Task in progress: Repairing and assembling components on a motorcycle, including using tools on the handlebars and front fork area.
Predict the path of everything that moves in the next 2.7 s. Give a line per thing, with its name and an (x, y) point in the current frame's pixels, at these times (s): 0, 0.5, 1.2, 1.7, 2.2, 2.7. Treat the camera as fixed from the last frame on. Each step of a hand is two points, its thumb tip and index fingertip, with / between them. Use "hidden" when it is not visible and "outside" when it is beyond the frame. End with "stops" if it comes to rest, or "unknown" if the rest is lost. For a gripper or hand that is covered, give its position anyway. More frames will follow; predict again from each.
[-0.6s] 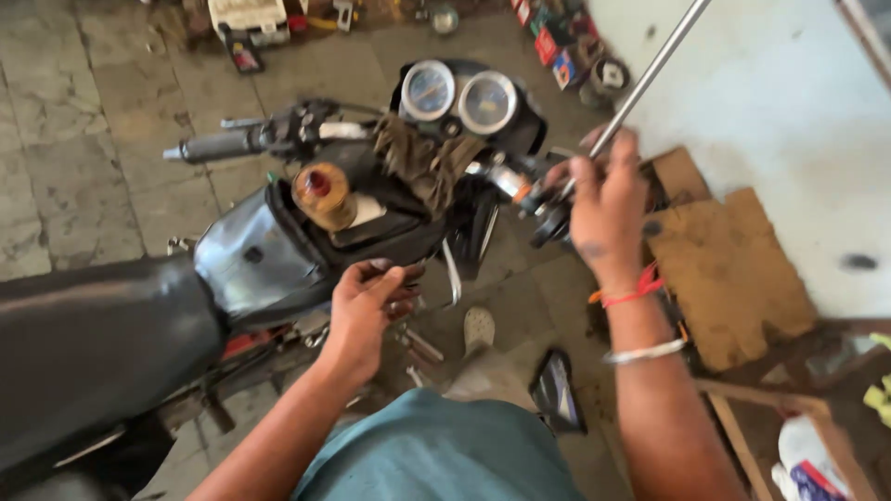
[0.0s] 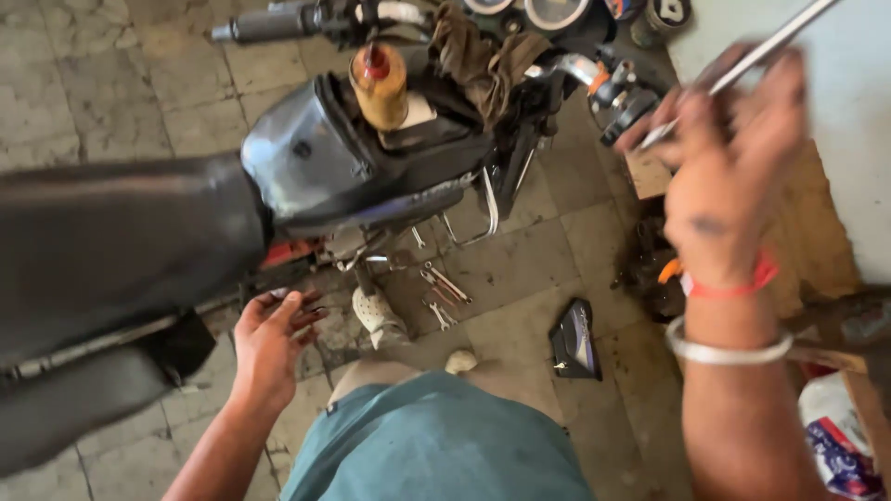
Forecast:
metal T-handle socket wrench: (759, 56) (493, 327) (301, 350) (190, 283) outside (9, 195)
left hand: (295, 294)/(292, 292) (251, 420)/(250, 415) (314, 322)/(286, 267) (207, 292)/(223, 274) outside (285, 213)/(288, 182)
right hand: (686, 93)/(718, 65) (517, 388)/(513, 382) (441, 356)/(431, 342) (415, 279)/(400, 243) (526, 334)/(529, 317) (503, 427)/(506, 423)

